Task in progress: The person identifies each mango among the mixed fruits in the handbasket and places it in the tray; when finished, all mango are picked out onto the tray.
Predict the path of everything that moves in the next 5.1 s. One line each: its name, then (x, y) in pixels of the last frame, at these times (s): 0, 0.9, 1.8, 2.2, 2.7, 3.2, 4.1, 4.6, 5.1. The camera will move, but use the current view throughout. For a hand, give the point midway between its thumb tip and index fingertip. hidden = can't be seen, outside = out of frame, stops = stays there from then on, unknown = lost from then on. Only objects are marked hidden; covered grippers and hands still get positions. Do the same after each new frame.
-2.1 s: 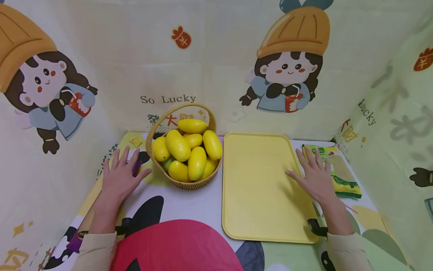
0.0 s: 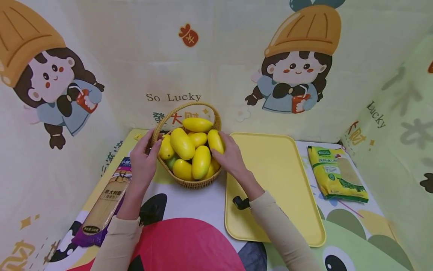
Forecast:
yellow mango: (216, 142) (239, 149) (235, 142) stops
yellow mango: (201, 163) (201, 163) (201, 163) (201, 163) (201, 163) (199, 161) (215, 154) (246, 143) (255, 146)
right hand: (215, 140) (241, 147) (234, 141) (232, 140) (207, 149) (193, 155) (215, 152) (247, 140) (257, 142)

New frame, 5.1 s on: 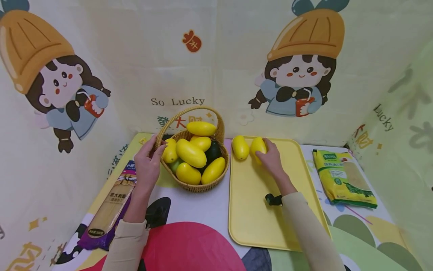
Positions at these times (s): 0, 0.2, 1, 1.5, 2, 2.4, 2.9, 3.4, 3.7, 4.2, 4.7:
yellow mango: (191, 153) (191, 153) (191, 153) (191, 153) (191, 153) (191, 153) (184, 153) (185, 154) (187, 153) (203, 151) (226, 151)
right hand: (261, 145) (261, 143) (260, 142) (255, 138) (222, 146) (197, 148) (186, 148) (186, 152) (188, 151) (204, 149) (227, 150)

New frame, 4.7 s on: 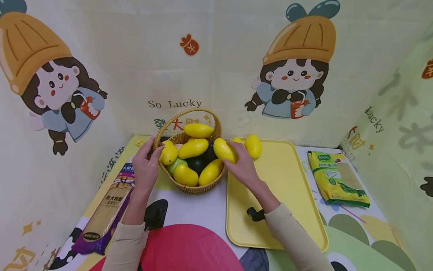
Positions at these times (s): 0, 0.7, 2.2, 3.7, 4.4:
yellow mango: (225, 151) (264, 151) (267, 148) stops
right hand: (225, 152) (266, 152) (269, 146) (202, 163) (181, 175)

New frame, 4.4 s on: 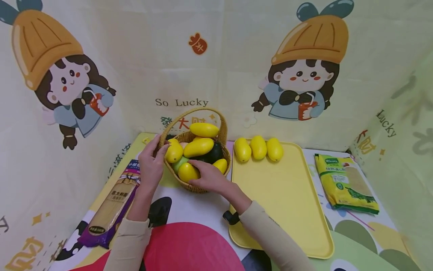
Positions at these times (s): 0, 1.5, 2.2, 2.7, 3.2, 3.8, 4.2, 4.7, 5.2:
yellow mango: (189, 173) (208, 167) (242, 155) (268, 167) (293, 164) (293, 156) stops
right hand: (185, 173) (207, 163) (243, 153) (271, 163) (298, 162) (299, 154) (298, 148) (301, 146) (269, 144)

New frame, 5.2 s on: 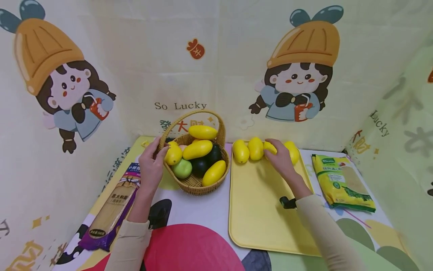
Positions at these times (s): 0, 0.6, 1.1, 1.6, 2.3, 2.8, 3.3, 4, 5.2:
yellow mango: (173, 154) (173, 154) (173, 154) (173, 154) (173, 154) (181, 149) (196, 147) (225, 152) (240, 183)
right hand: (266, 145) (222, 150) (191, 155) (175, 155) (172, 155) (183, 150) (200, 149) (230, 156) (241, 191)

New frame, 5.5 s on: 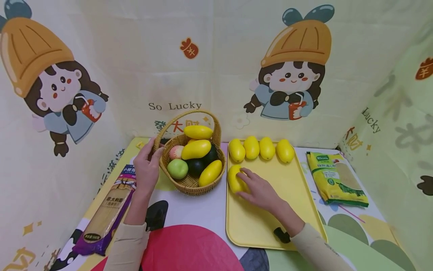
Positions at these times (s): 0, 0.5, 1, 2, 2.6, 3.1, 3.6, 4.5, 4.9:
yellow mango: (196, 149) (196, 149) (196, 149) (184, 147) (186, 149) (195, 153) (218, 156) (255, 167) (261, 174)
right hand: (237, 186) (235, 179) (220, 160) (192, 151) (193, 151) (203, 154) (219, 158) (256, 169) (261, 175)

